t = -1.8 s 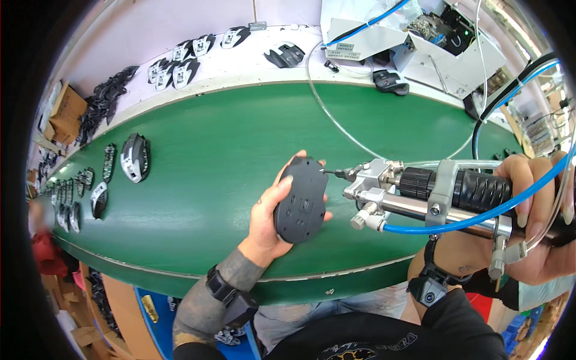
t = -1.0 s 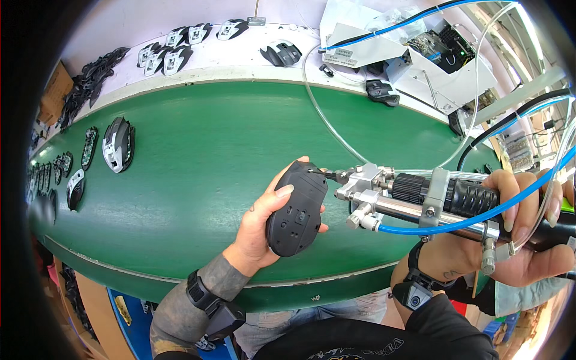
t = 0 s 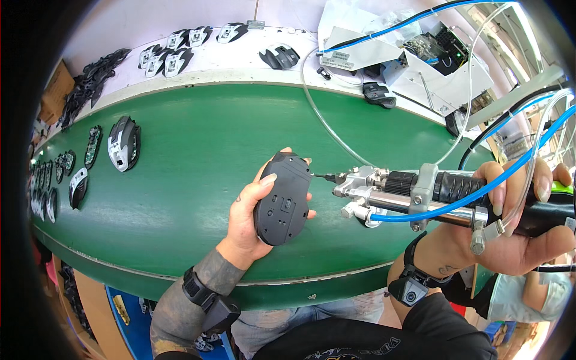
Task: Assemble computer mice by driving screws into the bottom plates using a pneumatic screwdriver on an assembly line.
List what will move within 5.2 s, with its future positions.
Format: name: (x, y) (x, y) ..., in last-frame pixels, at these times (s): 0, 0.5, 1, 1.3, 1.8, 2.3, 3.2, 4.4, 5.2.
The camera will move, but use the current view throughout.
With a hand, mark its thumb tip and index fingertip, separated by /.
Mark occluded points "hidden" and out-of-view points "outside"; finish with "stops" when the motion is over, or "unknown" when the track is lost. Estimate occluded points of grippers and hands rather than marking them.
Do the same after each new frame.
pneumatic screwdriver: (434, 189) (433, 188) (435, 192) (454, 209) (411, 247) (395, 249) (383, 259) (501, 237) (485, 220)
black and white mouse: (284, 198) (285, 206) (286, 207) (273, 193) (265, 191) (266, 192) (277, 197) (354, 219) (354, 219)
black and white mouse: (124, 143) (124, 143) (124, 143) (124, 143) (124, 143) (124, 143) (124, 143) (146, 136) (156, 151)
left hand: (269, 177)/(291, 152) (269, 186)/(293, 158) (271, 187)/(296, 156) (263, 170)/(274, 150) (253, 187)/(268, 145) (251, 183)/(269, 149) (270, 186)/(280, 157) (163, 137)/(135, 125) (168, 161)/(154, 122)

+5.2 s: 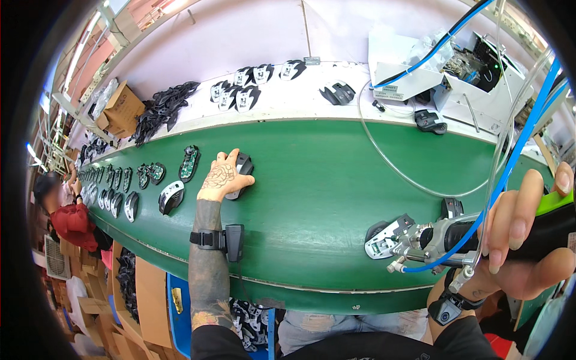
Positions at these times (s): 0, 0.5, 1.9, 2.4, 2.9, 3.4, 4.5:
pneumatic screwdriver: (481, 236) (478, 233) (471, 223) (460, 216) (452, 217) (466, 218) (447, 250)
black and white mouse: (239, 174) (242, 170) (318, 199) (348, 215) (351, 221) (343, 210) (336, 206)
left hand: (248, 182)/(235, 149) (246, 182)/(239, 149) (317, 177)/(312, 158) (349, 208)/(364, 179) (354, 215)/(369, 185) (342, 204)/(350, 172) (337, 193)/(344, 170)

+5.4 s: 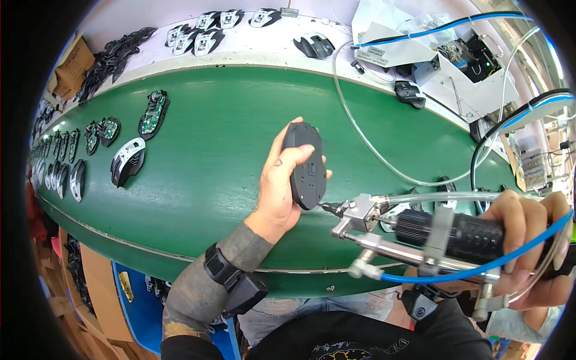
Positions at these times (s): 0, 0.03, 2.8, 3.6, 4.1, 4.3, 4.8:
pneumatic screwdriver: (450, 236) (458, 236) (469, 195) (475, 199) (475, 192) (476, 203) (469, 197)
black and white mouse: (304, 166) (301, 162) (374, 172) stops
black mouse base with circuit board: (153, 114) (153, 114) (169, 103) (327, 165) (340, 185) (344, 192) (343, 169)
black and white mouse top shell: (128, 162) (128, 162) (171, 101) hidden hidden hidden hidden
left hand: (303, 147)/(302, 122) (299, 142)/(300, 120) (184, 103)/(177, 87) (302, 146)/(314, 123) (329, 179)/(343, 144) (333, 186)/(349, 151) (310, 159)/(326, 128)

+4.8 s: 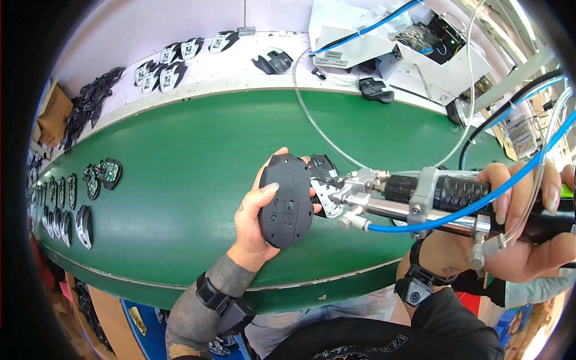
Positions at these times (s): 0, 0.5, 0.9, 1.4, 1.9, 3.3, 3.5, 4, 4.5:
pneumatic screwdriver: (436, 194) (441, 191) (439, 192) (412, 239) (417, 232) (463, 239) (477, 232) (507, 224) (502, 225)
black mouse base with circuit board: (286, 201) (287, 208) (280, 199) (259, 189) (256, 188) (318, 190) stops
black mouse base with circuit board: (110, 173) (110, 173) (110, 173) (110, 173) (110, 173) (120, 171) (144, 168) (144, 168) (148, 164)
black and white mouse top shell: (84, 226) (84, 226) (84, 226) (84, 226) (84, 226) (84, 226) (84, 226) (110, 193) (143, 164)
left hand: (271, 187)/(287, 151) (275, 197)/(292, 154) (266, 184)/(277, 147) (243, 171)/(259, 136) (247, 167)/(255, 136) (154, 165)/(134, 161) (151, 182)/(136, 169) (124, 162)/(112, 159) (158, 156)/(142, 145)

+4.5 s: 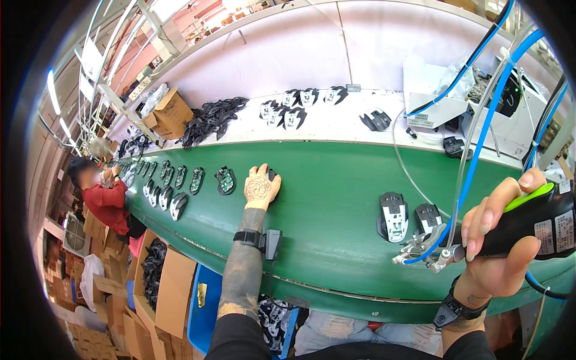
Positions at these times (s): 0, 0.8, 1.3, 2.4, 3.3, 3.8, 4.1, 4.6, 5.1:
pneumatic screwdriver: (486, 234) (499, 244) (486, 227) (503, 228) (479, 224) (484, 224) (477, 220) (473, 220) (436, 245)
black mouse base with circuit board: (268, 181) (283, 192) (376, 223) (370, 222) (377, 231) (368, 221) (370, 223) (370, 223) (341, 208)
black and white mouse top shell: (268, 179) (281, 192) hidden hidden hidden hidden hidden hidden hidden
left hand: (278, 177)/(265, 166) (295, 192)/(282, 178) (371, 206)/(388, 195) (370, 208)/(380, 196) (379, 222)/(400, 206) (366, 209)/(383, 196) (369, 215)/(389, 197) (371, 217)/(391, 195) (346, 199)/(359, 180)
right hand: (536, 246)/(519, 170) (547, 256)/(534, 173) unknown

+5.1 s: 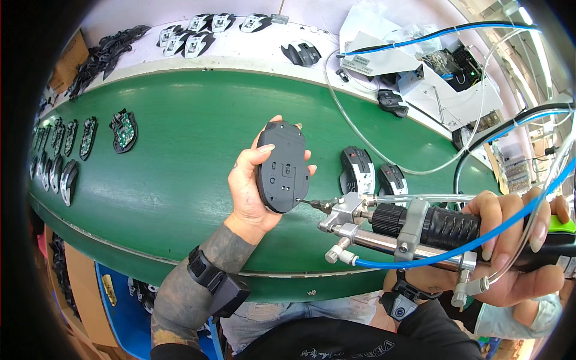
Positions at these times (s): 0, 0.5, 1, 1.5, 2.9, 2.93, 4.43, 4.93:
pneumatic screwdriver: (428, 227) (422, 229) (432, 247) (408, 236) (490, 223) (492, 222) (459, 208) (458, 199)
black mouse base with circuit board: (282, 166) (288, 168) (298, 179) (290, 169) (357, 177) stops
black mouse base with circuit board: (123, 131) (123, 131) (123, 131) (123, 131) (138, 135) (137, 135) (334, 203) (321, 189)
black and white mouse top shell: (69, 182) (69, 182) (69, 182) (69, 182) (140, 135) (139, 135) hidden hidden
left hand: (266, 147)/(283, 120) (271, 149)/(287, 120) (285, 157)/(297, 136) (308, 167)/(300, 143) (155, 107)/(135, 102) (155, 110)/(135, 105) (331, 186)/(338, 158) (312, 174)/(322, 144)

